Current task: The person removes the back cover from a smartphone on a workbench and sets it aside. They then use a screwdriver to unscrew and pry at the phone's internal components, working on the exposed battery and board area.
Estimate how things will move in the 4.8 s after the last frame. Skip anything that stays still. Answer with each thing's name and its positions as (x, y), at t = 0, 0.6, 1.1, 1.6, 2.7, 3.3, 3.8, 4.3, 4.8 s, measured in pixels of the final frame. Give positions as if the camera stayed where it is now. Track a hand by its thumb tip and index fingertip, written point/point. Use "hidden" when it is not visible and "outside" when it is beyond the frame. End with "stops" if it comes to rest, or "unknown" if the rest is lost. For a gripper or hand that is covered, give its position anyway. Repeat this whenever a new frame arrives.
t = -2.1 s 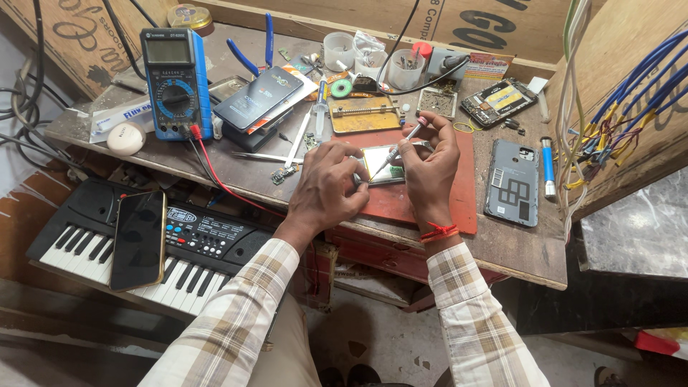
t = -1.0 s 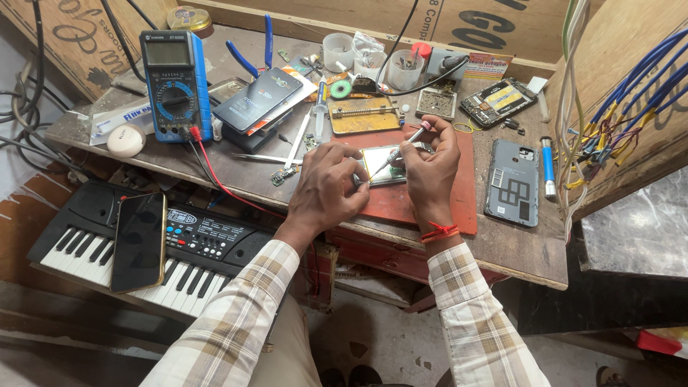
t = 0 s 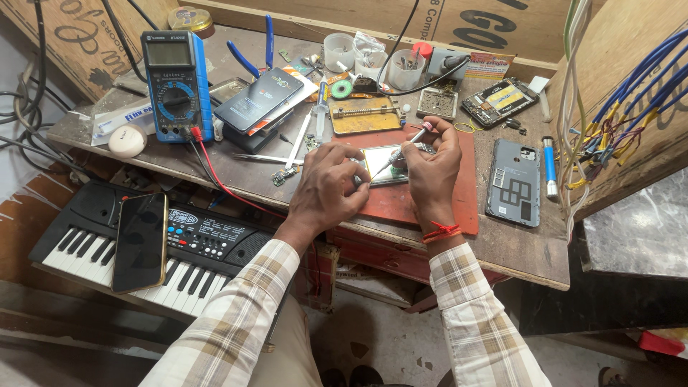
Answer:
silver precision screwdriver: (399, 152) (397, 150) (390, 145) (388, 145) (394, 148) (387, 147) (378, 147) (353, 144) (376, 145)
left hand: (364, 186)/(360, 184) (362, 189)/(358, 182) (363, 189)/(358, 182) (363, 187)/(358, 182) (362, 187)/(357, 183) (360, 187)/(353, 145) (361, 189)/(354, 143) (360, 195)/(349, 133) (363, 188)/(355, 142)
right hand: (408, 141)/(425, 119) (403, 138)/(423, 113) (388, 146)/(404, 109) (377, 149)/(400, 107) (399, 143)/(416, 105) (388, 144)/(407, 107) (374, 148)/(392, 115) (348, 158)/(351, 118) (369, 139)/(388, 107)

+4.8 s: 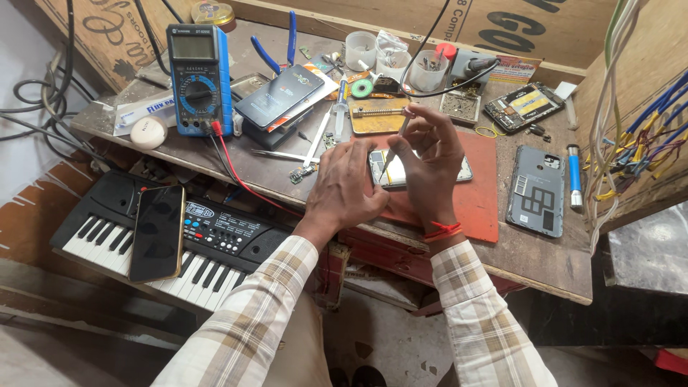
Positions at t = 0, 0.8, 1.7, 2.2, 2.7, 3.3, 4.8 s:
right hand: (388, 140)/(409, 108) (398, 135)/(413, 100) (407, 133)/(428, 103) (398, 134)/(421, 102) (389, 144)/(393, 105) (387, 144)/(402, 108) (387, 140)/(404, 103)

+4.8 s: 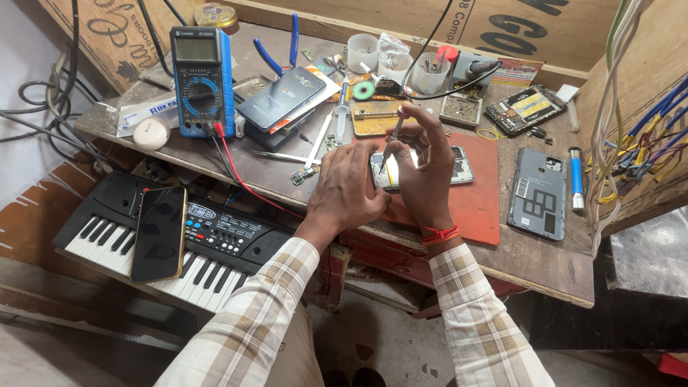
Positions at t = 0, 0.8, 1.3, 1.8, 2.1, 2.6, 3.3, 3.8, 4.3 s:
silver precision screwdriver: (391, 141) (393, 142) (395, 142) (395, 143) (398, 143) (420, 139) (409, 140) stops
right hand: (388, 142)/(406, 105) (389, 144)/(409, 110) (390, 140)/(411, 107) (396, 138)/(415, 106) (398, 138)/(420, 107) (420, 128)/(448, 106) (404, 133)/(428, 109) (406, 135)/(427, 111) (401, 133)/(422, 110)

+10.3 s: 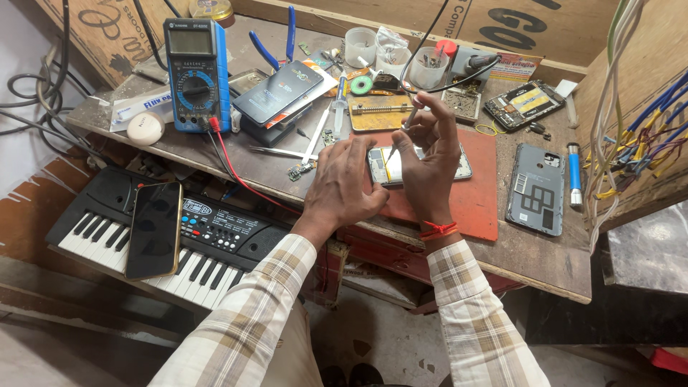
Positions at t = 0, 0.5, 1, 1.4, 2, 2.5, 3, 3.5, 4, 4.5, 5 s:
silver precision screwdriver: (402, 131) (403, 131) (407, 131) (407, 131) (409, 128) (408, 131) (406, 130) (404, 131) (395, 123) (390, 119) (394, 117)
right hand: (394, 133)/(418, 96) (400, 133)/(421, 95) (401, 132)/(433, 93) (400, 133)/(430, 94) (406, 128)/(434, 103) (411, 123)/(431, 106) (411, 125)/(430, 108) (408, 123)/(424, 104) (392, 115)/(396, 84) (386, 111)/(399, 89) (382, 120)/(404, 87)

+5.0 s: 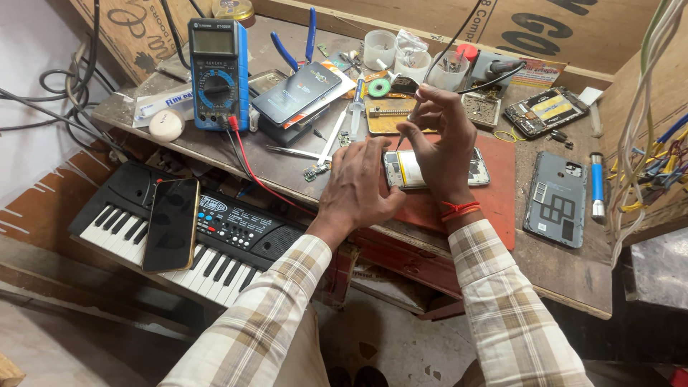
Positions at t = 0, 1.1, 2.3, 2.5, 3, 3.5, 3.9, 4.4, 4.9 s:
right hand: (398, 123)/(422, 91) (407, 119)/(429, 89) (409, 121)/(422, 90) (405, 120)/(425, 88) (409, 125)/(421, 87) (405, 123)/(424, 81) (413, 127)/(424, 81) (404, 125)/(424, 85) (400, 127)/(421, 88)

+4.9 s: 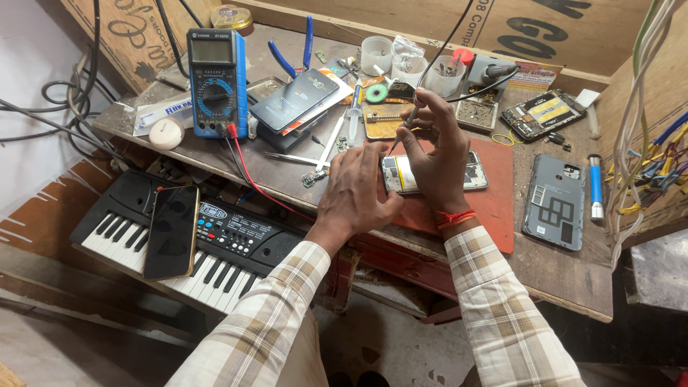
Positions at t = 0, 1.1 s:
right hand: (398, 132)/(418, 93) (389, 136)/(404, 95)

